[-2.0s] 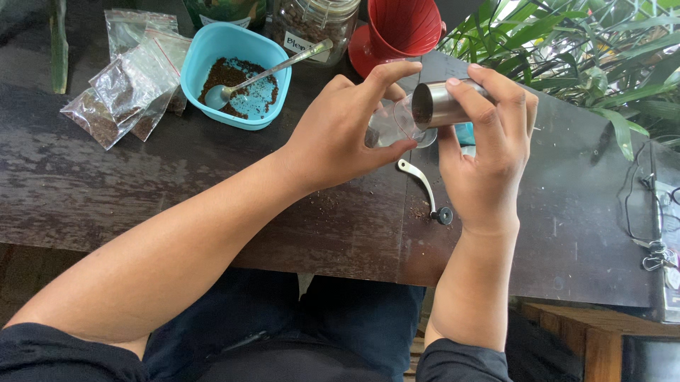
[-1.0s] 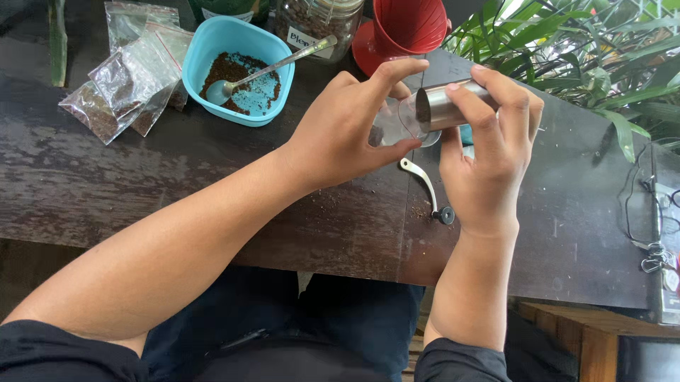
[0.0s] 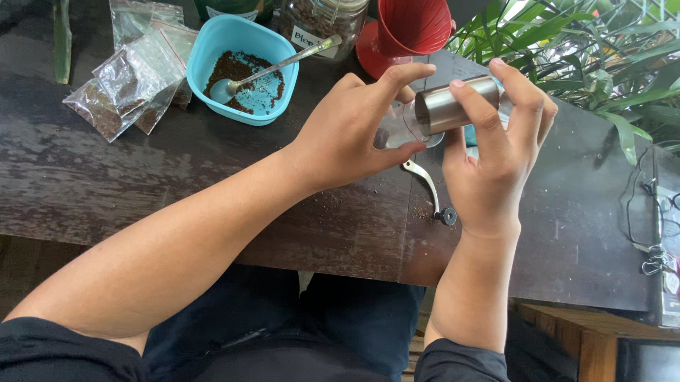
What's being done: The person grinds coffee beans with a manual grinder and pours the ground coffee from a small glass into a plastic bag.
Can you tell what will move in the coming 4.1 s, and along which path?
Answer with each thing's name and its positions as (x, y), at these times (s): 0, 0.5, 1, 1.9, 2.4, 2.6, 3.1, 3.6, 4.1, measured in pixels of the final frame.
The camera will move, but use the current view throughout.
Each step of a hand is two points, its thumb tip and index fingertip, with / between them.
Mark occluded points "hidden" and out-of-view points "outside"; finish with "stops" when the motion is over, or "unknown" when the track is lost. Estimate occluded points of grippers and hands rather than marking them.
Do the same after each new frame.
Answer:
steel grinder catch cup: (455, 104) (455, 104) (455, 106) (454, 106) (457, 105) (456, 105) (459, 105) (452, 105) (489, 111)
right hand: (463, 98)/(457, 84) (468, 98)/(455, 83) (466, 101)/(457, 84) (462, 103)/(457, 88) (465, 100)/(458, 86) (463, 103)/(459, 84) (474, 103)/(456, 87) (454, 105)/(463, 84) (452, 126)/(493, 92)

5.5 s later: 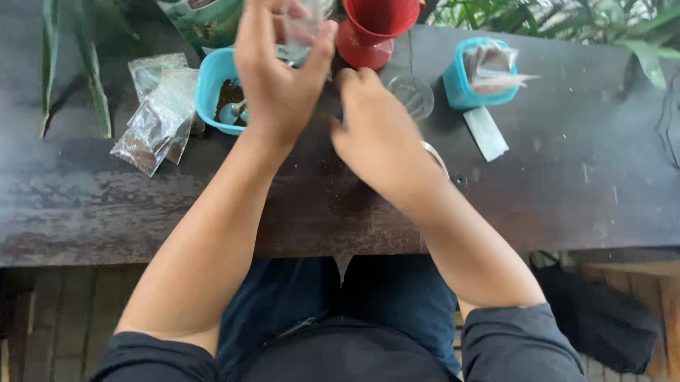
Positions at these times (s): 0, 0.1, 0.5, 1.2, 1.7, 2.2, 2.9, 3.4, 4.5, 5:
steel manual grinder body: hidden hidden (336, 106) (393, 150) (393, 159) stops
small zip bag of coffee grounds: (301, 30) (291, 27) (288, 31) (303, 36) (322, 42) (355, 70) (414, 42) (407, 67) (397, 74) (397, 74)
left hand: (327, 22)/(301, 19) (315, 14)/(289, 1) (312, 13)/outside (328, 25)/outside (346, 36)/(323, 1) (385, 71)/(368, 22) (427, 72)/outside (397, 46)/(395, 51) (380, 42)/(378, 44) (387, 45)/(384, 50)
right hand: (331, 122)/(343, 100) (325, 120)/(337, 90) (328, 127)/(328, 99) (374, 165)/(389, 142) (371, 173)/(395, 157) (377, 193)/(417, 162) (436, 29)/(424, 35) (438, 35)/(427, 43) (429, 46)/(424, 52) (424, 49)/(424, 54)

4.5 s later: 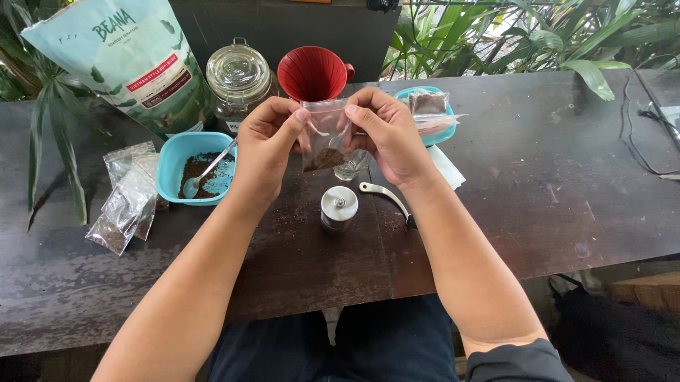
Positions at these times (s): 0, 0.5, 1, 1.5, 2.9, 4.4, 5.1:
small zip bag of coffee grounds: (325, 135) (324, 135) (321, 137) (324, 138) (327, 141) (420, 73) (444, 113)
left hand: (304, 111)/(304, 112) (309, 113)/(309, 116) (311, 113)/(312, 119) (317, 121)/(317, 124) (317, 121)/(315, 126) (312, 115)/(319, 103) (312, 116)/(316, 100)
right hand: (347, 108)/(346, 113) (342, 111)/(345, 115) (334, 118)/(338, 121) (336, 120)/(337, 123) (335, 118)/(340, 127) (422, 85)/(421, 86) (480, 118)/(437, 102)

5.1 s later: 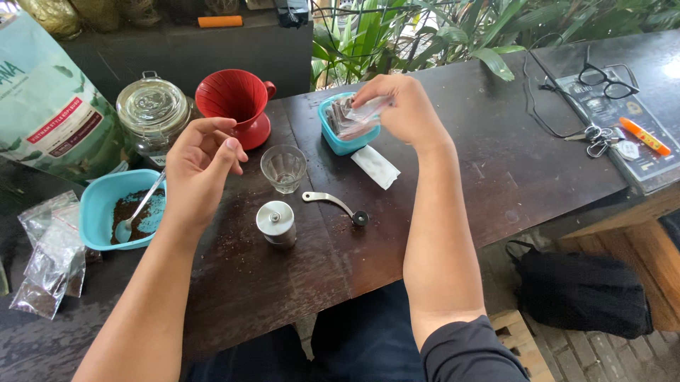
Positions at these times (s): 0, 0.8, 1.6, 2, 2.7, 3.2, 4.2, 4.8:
steel grinder catch cup: (282, 239) (282, 239) (282, 239) (282, 239) (275, 242) (298, 213) (291, 223) (291, 223)
steel manual grinder body: (276, 222) (276, 222) (276, 222) (276, 222) (276, 221) (307, 188) (297, 196) (297, 196)
small zip bag of coffee grounds: (361, 116) (348, 115) (340, 118) (348, 111) stops
small clear glass: (284, 169) (284, 169) (284, 169) (284, 169) (279, 171) (273, 181) (228, 228) (228, 228)
small zip bag of coffee grounds: (45, 279) (45, 279) (45, 279) (45, 279) (45, 279) (45, 279) (43, 255) (39, 268)
left hand: (231, 138)/(233, 122) (233, 145)/(232, 122) (233, 145)/(236, 126) (262, 172)/(267, 163) (253, 183)/(264, 162) (258, 201)/(256, 191) (89, 270)/(35, 254) (30, 287)/(14, 284)
right hand: (395, 115)/(353, 107) (360, 118)/(353, 100) (342, 121)/(346, 121) (331, 170)/(327, 162) (266, 248)/(275, 198) (294, 216)/(311, 169) (326, 205)/(363, 186) (335, 203)/(361, 189)

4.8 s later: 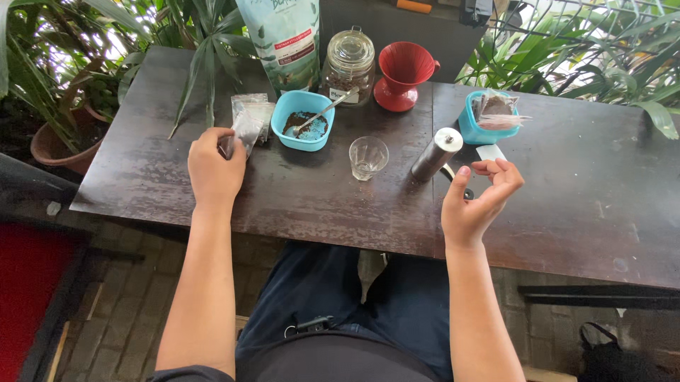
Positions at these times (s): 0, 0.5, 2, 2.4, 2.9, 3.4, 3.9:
steel manual grinder body: (439, 150) (444, 148) (448, 93) stops
small zip bag of coffee grounds: (240, 136) (241, 135) (382, 107) (402, 112) (393, 100) (387, 110) (391, 116)
left hand: (237, 143)/(232, 136) (249, 141)/(237, 136) (371, 76)/(374, 68) (397, 102)/(399, 108) (393, 100)/(396, 112) (390, 99)/(387, 109) (388, 107)/(382, 113)
right hand: (468, 167)/(497, 162) (423, 173)/(468, 135) (401, 106)/(397, 110) (398, 110)/(400, 110) (385, 114)/(389, 114) (392, 113)/(394, 115) (406, 109)/(407, 115)

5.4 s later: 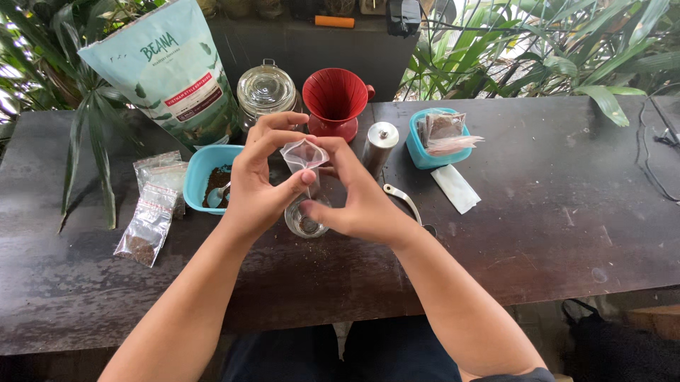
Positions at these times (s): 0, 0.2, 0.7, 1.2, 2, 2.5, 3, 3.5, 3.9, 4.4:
small zip bag of coffee grounds: (305, 162) (311, 162) (317, 164) (324, 168) (324, 172) (337, 178) (339, 180) (336, 207) stops
left hand: (319, 171)/(313, 140) (325, 180)/(319, 140) (313, 160)/(302, 167) (309, 155)/(305, 165) (307, 155)/(308, 163) (300, 175)/(308, 182) (294, 169)/(302, 162) (293, 159)/(295, 158) (299, 171)/(305, 170) (282, 150)/(281, 163)
right hand: (298, 208)/(301, 147) (300, 183)/(302, 149) (316, 172)/(316, 146) (299, 183)/(312, 132) (294, 186)/(307, 133) (313, 203)/(308, 155) (316, 202)/(313, 157) (322, 228)/(311, 190) (321, 229)/(310, 194) (321, 234)/(317, 196)

